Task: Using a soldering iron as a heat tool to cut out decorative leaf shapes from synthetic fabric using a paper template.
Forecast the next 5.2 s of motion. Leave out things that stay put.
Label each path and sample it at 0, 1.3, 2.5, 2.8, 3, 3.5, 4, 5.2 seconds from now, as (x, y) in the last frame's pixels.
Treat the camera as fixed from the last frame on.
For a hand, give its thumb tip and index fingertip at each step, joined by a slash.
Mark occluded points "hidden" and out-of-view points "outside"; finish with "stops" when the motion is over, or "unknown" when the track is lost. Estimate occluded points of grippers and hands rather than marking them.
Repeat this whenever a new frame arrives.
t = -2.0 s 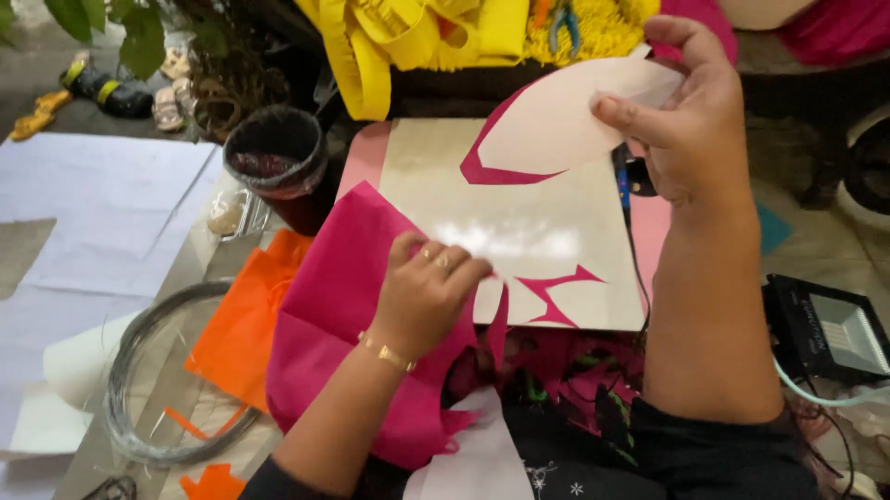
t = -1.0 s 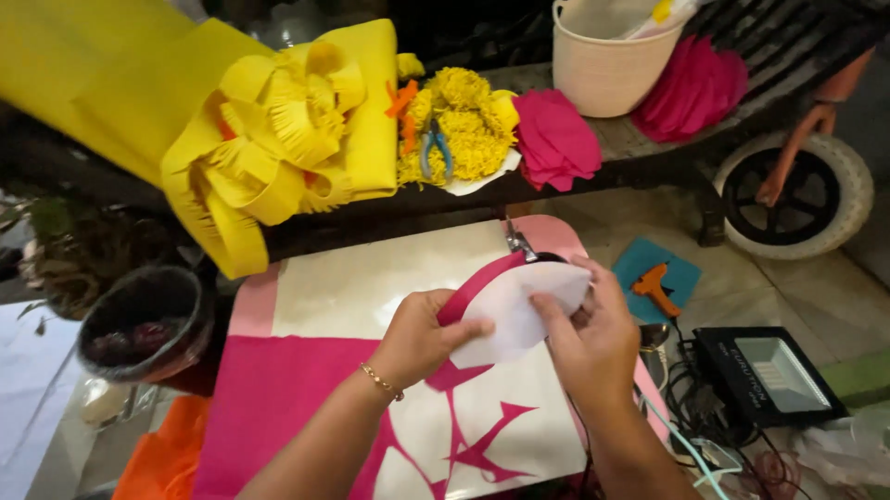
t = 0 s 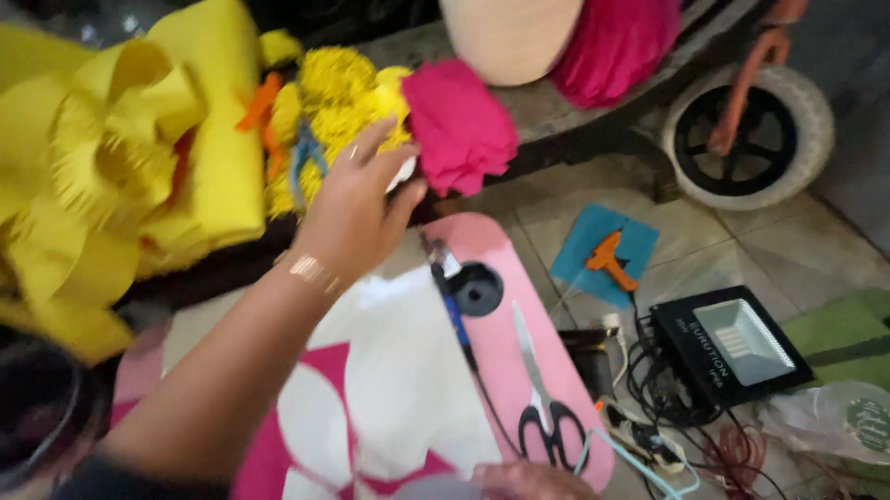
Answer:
large magenta fabric sheet: (264, 444) (264, 415) (247, 429) (243, 439) (244, 447) (231, 462) stops
left hand: (413, 190)/(414, 150) outside outside/(320, 492) outside outside outside/(321, 488) outside/(334, 480) outside/(324, 474)

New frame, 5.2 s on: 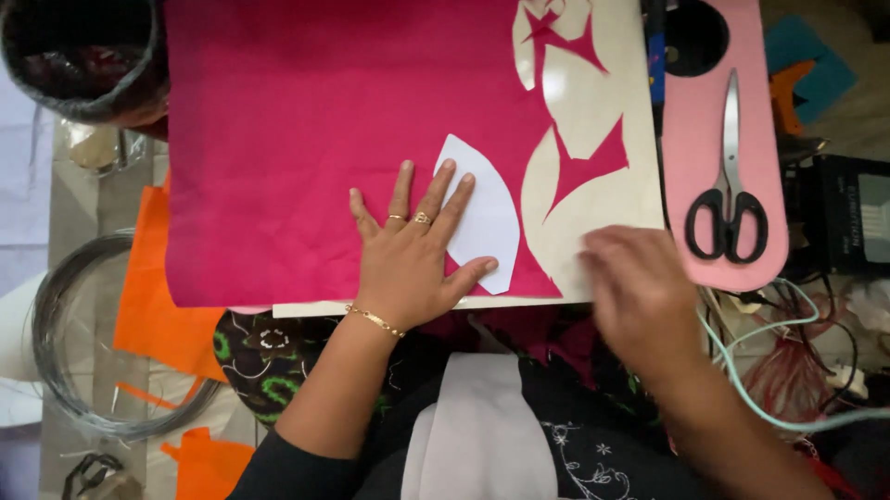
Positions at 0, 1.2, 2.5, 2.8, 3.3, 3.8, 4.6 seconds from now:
blue soldering iron: (655, 53) (655, 53) (655, 53) (655, 53) (655, 53) (651, 39) (743, 137)
left hand: (493, 264)/(467, 178) (503, 276)/(476, 169) (493, 272)/(482, 182) (492, 276)/(479, 181) (476, 283)/(482, 188) (476, 288)/(480, 190) (482, 289)/(473, 173)
right hand: (589, 259)/(589, 240) (532, 272)/(528, 254) (517, 274)/(505, 252) (518, 273)/(505, 251) (518, 265)/(517, 253) (685, 27)/(659, 23) (697, 110)/(740, 118)

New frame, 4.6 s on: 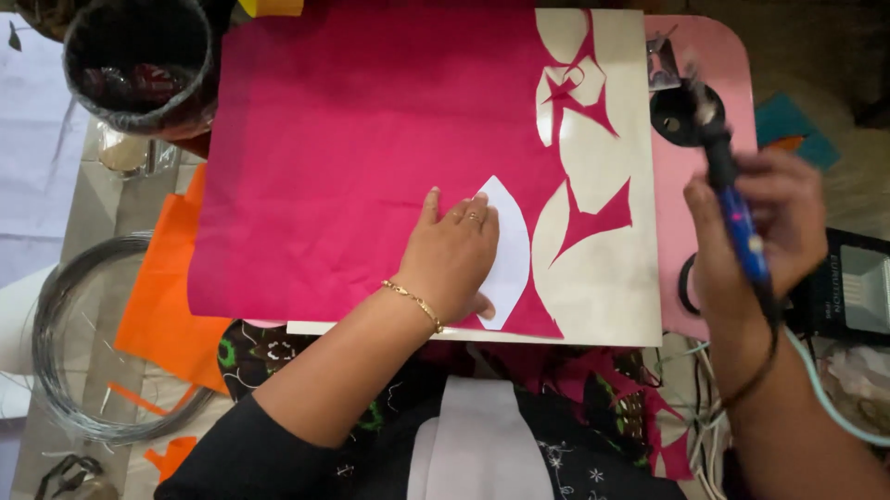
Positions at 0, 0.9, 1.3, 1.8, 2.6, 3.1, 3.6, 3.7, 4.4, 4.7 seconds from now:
blue soldering iron: (734, 208) (607, 231) (600, 227) (601, 228) (608, 240) (613, 240) (603, 235) (603, 235) (611, 250) (614, 257)
left hand: (487, 320)/(488, 210) (483, 320)/(495, 198) (482, 320)/(494, 199) (482, 320)/(493, 199) (482, 317)/(493, 199) (485, 323)/(499, 198) (486, 324)/(500, 196) (486, 324)/(501, 196) (489, 324)/(504, 200) (489, 324)/(506, 201)
right hand: (695, 179)/(732, 192) (549, 206)/(568, 196) (544, 203)/(562, 194) (544, 203)/(561, 194) (552, 215)/(567, 204) (557, 219)/(577, 209) (549, 214)/(567, 204) (550, 214)/(567, 204) (557, 230)/(579, 218) (565, 235)/(584, 225)

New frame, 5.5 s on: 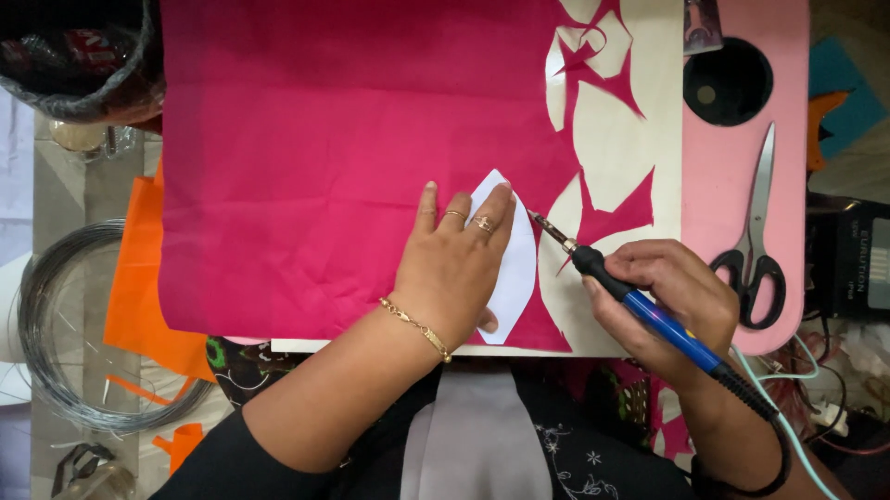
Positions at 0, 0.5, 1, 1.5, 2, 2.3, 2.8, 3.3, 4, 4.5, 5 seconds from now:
blue soldering iron: (640, 306) (640, 315) (636, 328) (635, 341) (631, 357) (628, 366) (621, 379) (619, 390) (615, 408) (613, 417) (609, 424)
left hand: (490, 329)/(510, 197) (489, 326)/(518, 214) (487, 324)/(517, 213) (485, 322)/(519, 225) (484, 325)/(525, 237) (484, 323)/(524, 237) (483, 320)/(522, 238) (486, 322)/(524, 238) (498, 337)/(525, 241) stops
right hand: (586, 279)/(608, 269) (587, 287)/(611, 282) (585, 298)/(609, 290) (586, 306)/(608, 299) (587, 315)/(604, 313) (584, 323)/(604, 322) (578, 334)/(601, 331) (577, 344)/(600, 342) (573, 362)/(595, 358) (571, 369)/(593, 365) (568, 377)/(590, 373)

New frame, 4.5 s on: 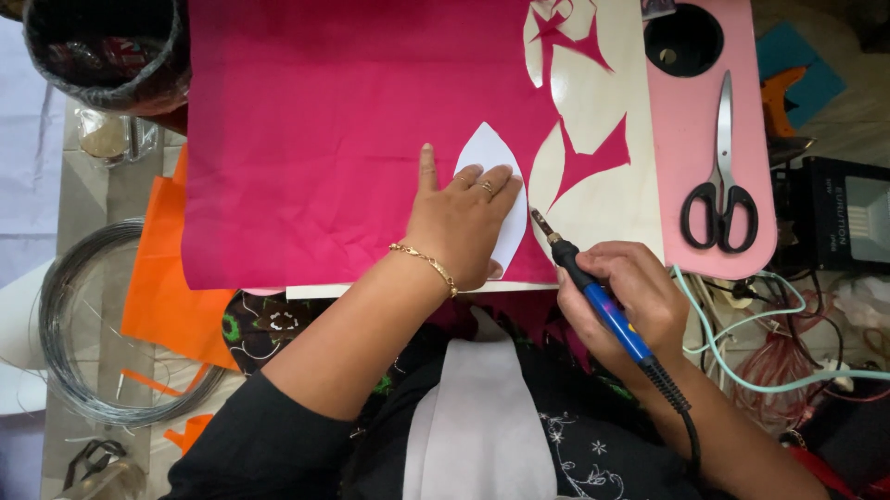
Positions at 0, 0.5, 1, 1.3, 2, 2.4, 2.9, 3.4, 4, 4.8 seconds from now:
blue soldering iron: (602, 304) (599, 311) (596, 320) (593, 326) (584, 343) (580, 351) (613, 358) (605, 348) (579, 345) (570, 347)
left hand: (497, 272)/(516, 180) (496, 273)/(517, 184) (496, 273)/(517, 195) (495, 273)/(517, 196) (494, 272)/(515, 196) (494, 274)/(515, 196) (495, 277)/(507, 205) (494, 275)/(508, 202) (491, 276)/(514, 209) (489, 276)/(512, 209)
right hand: (561, 267)/(581, 261) (559, 275)/(578, 268) (558, 282)/(576, 278) (557, 290)/(575, 286) (550, 304)/(567, 303) (546, 310)/(564, 311) (566, 312)/(589, 308) (562, 307)/(585, 307) (541, 305)/(567, 310) (534, 304)/(560, 311)

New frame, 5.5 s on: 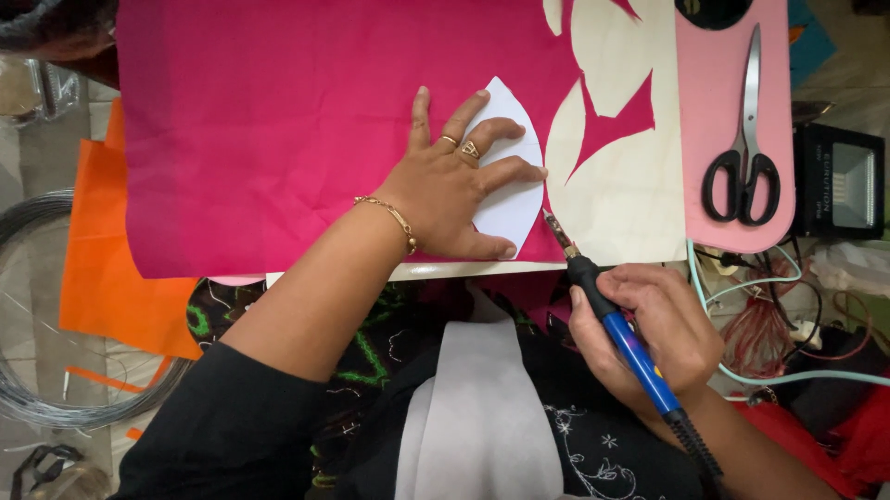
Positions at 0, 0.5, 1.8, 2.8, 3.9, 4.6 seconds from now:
blue soldering iron: (622, 333) (613, 342) (601, 366) (594, 388) (592, 407) (630, 255)
right hand: (576, 284)/(606, 293) (571, 292)/(600, 304) (559, 320)/(589, 327) (550, 343)/(583, 348) (547, 358)/(574, 362) (556, 249)/(616, 215)

